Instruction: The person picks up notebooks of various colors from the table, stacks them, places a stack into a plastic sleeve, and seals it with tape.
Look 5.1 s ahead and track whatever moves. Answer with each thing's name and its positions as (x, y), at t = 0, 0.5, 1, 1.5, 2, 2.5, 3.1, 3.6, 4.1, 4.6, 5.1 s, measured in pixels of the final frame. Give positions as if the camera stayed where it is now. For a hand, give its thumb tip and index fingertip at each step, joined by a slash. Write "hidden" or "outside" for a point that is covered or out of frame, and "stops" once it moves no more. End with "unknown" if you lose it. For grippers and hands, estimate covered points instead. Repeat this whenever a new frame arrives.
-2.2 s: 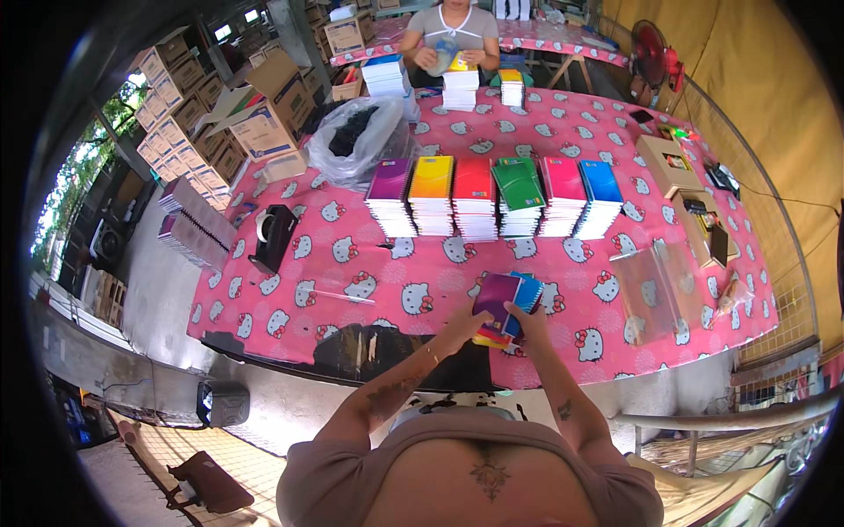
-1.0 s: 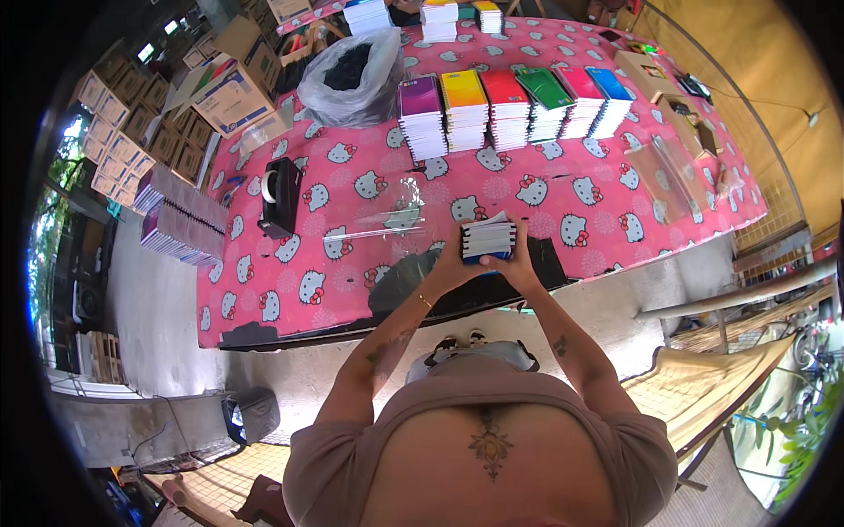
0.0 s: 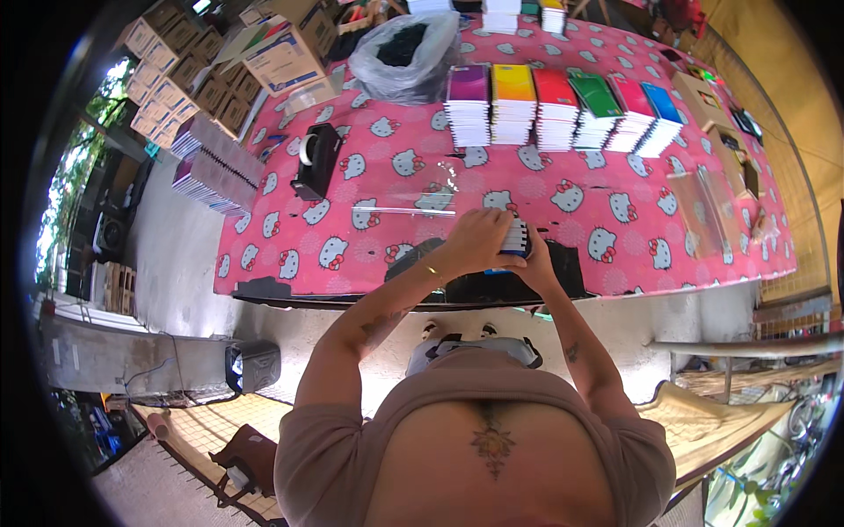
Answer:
stack of assorted spiral notebooks: (512, 241) (409, 216) (406, 212) (406, 213) (406, 213) (406, 213) (410, 210) (410, 210) (406, 208) (420, 210) (406, 210)
left hand: (516, 260)/(500, 212) (395, 200)/(384, 219) (371, 194)/(379, 214) (366, 262)/(371, 254) (367, 263)/(370, 255) (362, 241)/(366, 235) (405, 173)/(403, 170) (412, 167)/(417, 159) (398, 182)/(403, 157) (399, 203)/(403, 191) (400, 217)/(404, 211)
right hand: (497, 257)/(516, 221) (427, 213)/(432, 219) (434, 210)/(438, 222) (434, 265)/(433, 257) (433, 266)/(430, 261) (432, 249)/(430, 241) (386, 250)/(385, 223) stops

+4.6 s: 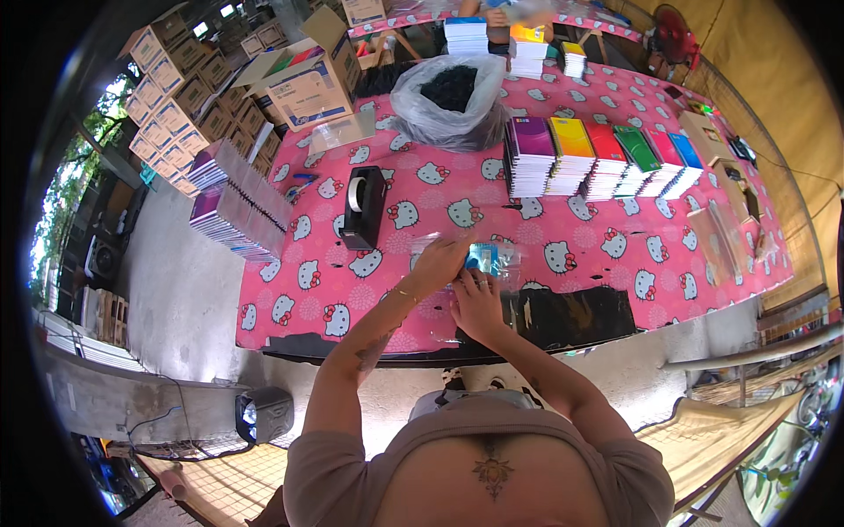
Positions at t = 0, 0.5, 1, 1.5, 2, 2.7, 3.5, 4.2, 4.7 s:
stack of assorted spiral notebooks: (479, 261) (465, 262) (465, 257) (467, 260) (470, 260) (457, 263) (447, 255) (452, 264) (455, 255)
clear plastic wrapping sleeve: (480, 260) (465, 258) (465, 254) (462, 258) (464, 259) (467, 255) (448, 246) (438, 251) (453, 245)
left hand: (462, 255)/(467, 243) (466, 270)/(469, 263) (464, 274)/(469, 256) (347, 228)/(343, 228) (342, 247)/(343, 249) (453, 288)/(437, 284) (347, 232)/(337, 226) (397, 246)/(401, 235) (439, 237)/(443, 228)
right hand: (455, 303)/(454, 278) (453, 305)/(454, 278) (480, 283)/(475, 262) (479, 285)/(476, 270) (482, 282)/(480, 273) (470, 285)/(466, 264) (465, 250)/(462, 238) (439, 265)/(436, 242) (474, 270)/(465, 243)

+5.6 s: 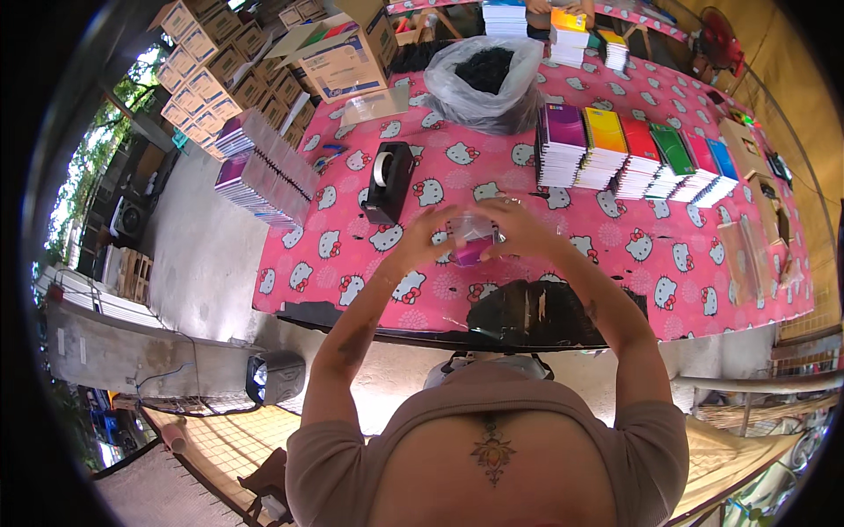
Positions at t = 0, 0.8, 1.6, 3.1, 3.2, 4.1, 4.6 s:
stack of assorted spiral notebooks: (472, 240) (477, 238) (475, 239) (481, 249) (481, 247) (457, 256) (477, 251)
clear plastic wrapping sleeve: (472, 235) (477, 229) (474, 230) (479, 237) (479, 237) (456, 245) (475, 242)
left hand: (458, 234)/(462, 214) (429, 206)/(417, 189) (440, 207)/(439, 202) (431, 228)/(434, 219) (421, 223)/(425, 214) (440, 240)/(450, 228) (472, 226)/(477, 222)
right hand: (483, 242)/(474, 213) (484, 224)/(496, 203) (484, 225)/(497, 206) (495, 227)/(489, 213) (500, 221)/(493, 209) (447, 257)/(449, 235) (489, 281)/(486, 248)

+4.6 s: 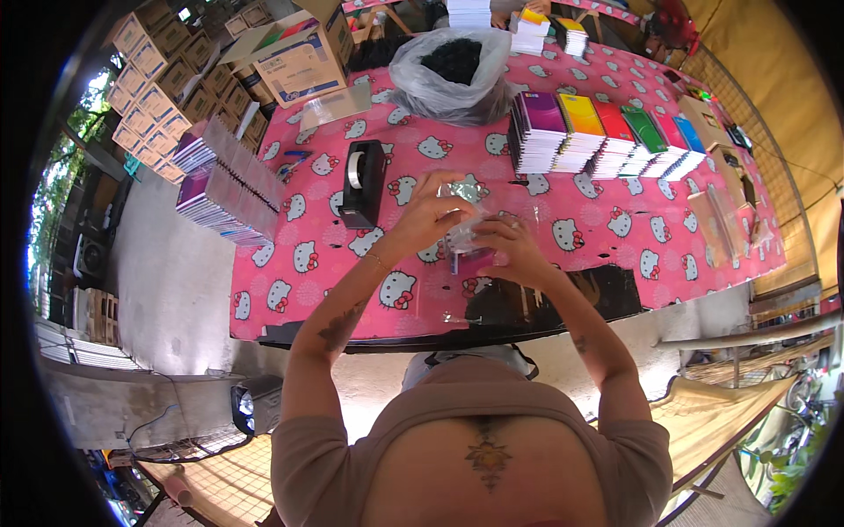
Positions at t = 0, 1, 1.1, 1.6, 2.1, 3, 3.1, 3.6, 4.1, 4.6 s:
stack of assorted spiral notebooks: (471, 245) (477, 241) (477, 245) (479, 236) (468, 244) (465, 249) (468, 241) (288, 208) (184, 176) (234, 125)
clear plastic wrapping sleeve: (468, 236) (476, 236) (478, 237) (480, 228) (466, 236) (462, 243) (465, 235) (284, 205) (184, 176) (234, 125)
left hand: (464, 220)/(470, 215) (459, 250)/(466, 221) (460, 253)/(467, 229) (466, 232)/(459, 219) (346, 205)/(348, 207) (452, 229)/(447, 230) (453, 212)/(458, 214) (303, 225)/(280, 215) (170, 194)/(186, 216) (459, 154)/(447, 138)
right hand: (485, 274)/(479, 241) (480, 254)/(473, 223) (480, 254)/(471, 224) (478, 236)/(485, 210) (476, 232)/(480, 215) (468, 235)/(473, 210) (479, 229)/(485, 205) (502, 261)/(502, 241) (487, 267)/(488, 241) (596, 202)/(611, 176)

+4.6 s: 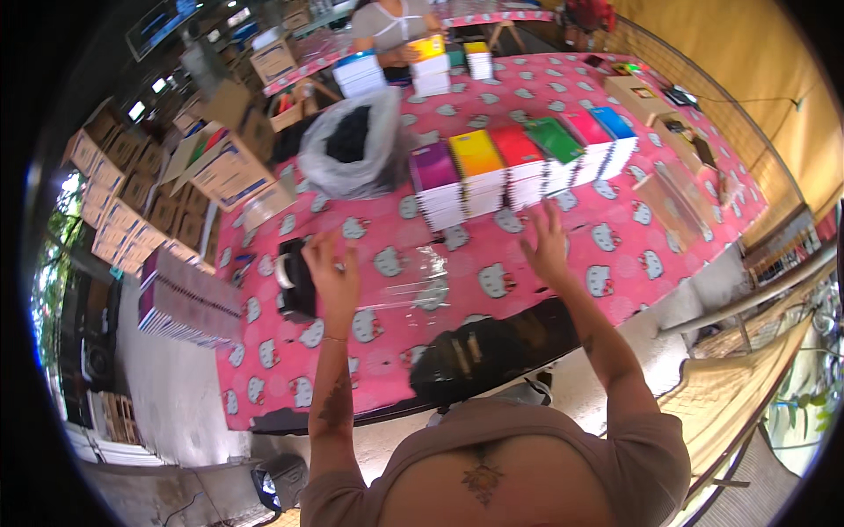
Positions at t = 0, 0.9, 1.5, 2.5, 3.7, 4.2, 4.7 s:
blue spiral notebook: (613, 123) (607, 257) (614, 242) (614, 242) (612, 255) (613, 257) (585, 287)
pink spiral notebook: (585, 128) (613, 218) (591, 271) hidden (593, 264) (596, 267) hidden
green spiral notebook: (554, 140) (554, 140) (587, 212) (576, 260) (573, 241) stops
yellow spiral notebook: (476, 153) (476, 153) (482, 156) (610, 291) (610, 291) (610, 291) (600, 309)
red spiral notebook: (516, 145) (516, 145) (516, 145) (566, 200) (587, 278) (587, 278) (582, 309)
purple spiral notebook: (433, 166) (433, 166) (433, 166) (433, 166) (433, 166) (545, 191) (568, 273)
left hand: (352, 244)/(339, 232) (617, 204)/(603, 199) (485, 181)/(486, 161) (565, 238)/(577, 211) (481, 186)/(459, 182) (535, 179)/(533, 168) (564, 281)/(552, 263)
right hand: (521, 238)/(529, 206) (605, 274)/(599, 263) (602, 210)/(601, 200) (598, 279)/(589, 268) (600, 249)/(601, 236) (604, 248)/(597, 245) (577, 265)/(573, 259)

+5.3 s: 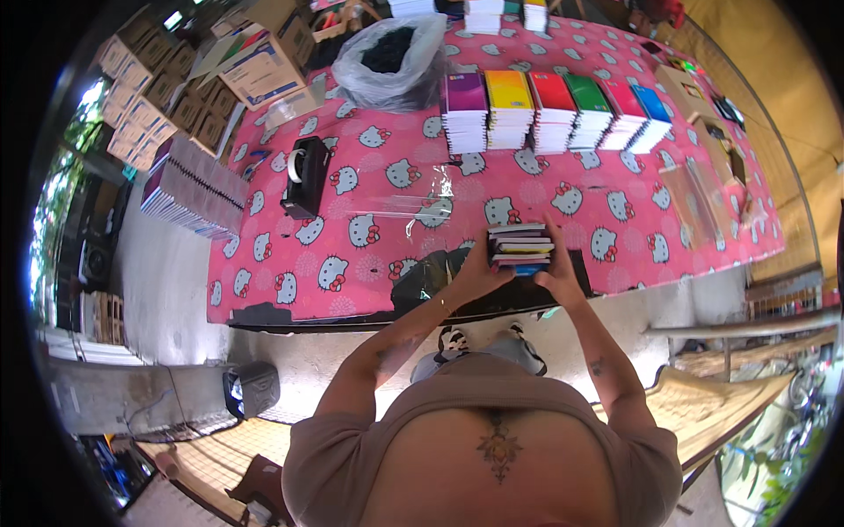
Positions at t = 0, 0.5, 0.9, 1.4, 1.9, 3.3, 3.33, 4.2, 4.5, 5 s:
clear plastic wrapping sleeve: (402, 213) (402, 213) (402, 213) (402, 213) (402, 213) (415, 226) (417, 226) (420, 214) (421, 225) (411, 228)
blue spiral notebook: (527, 270) (515, 266) (527, 267) (475, 251) (406, 216) (414, 228) stops
left hand: (514, 272)/(501, 229) (518, 277)/(507, 225) (524, 272)/(507, 206) (475, 241)/(441, 211) (393, 201)/(396, 218) (384, 251)/(383, 253) (385, 268)/(383, 266) (403, 181)/(406, 173) (403, 199)/(406, 194) (407, 240)/(410, 230)
right hand: (537, 278)/(546, 214) (504, 270)/(535, 220) (503, 273)/(524, 230) (484, 260)/(503, 217) (464, 266)/(457, 210) (461, 246)/(459, 239) (464, 258)/(461, 250) (397, 278)/(399, 252) (403, 271)/(401, 248) (411, 269)/(403, 246)

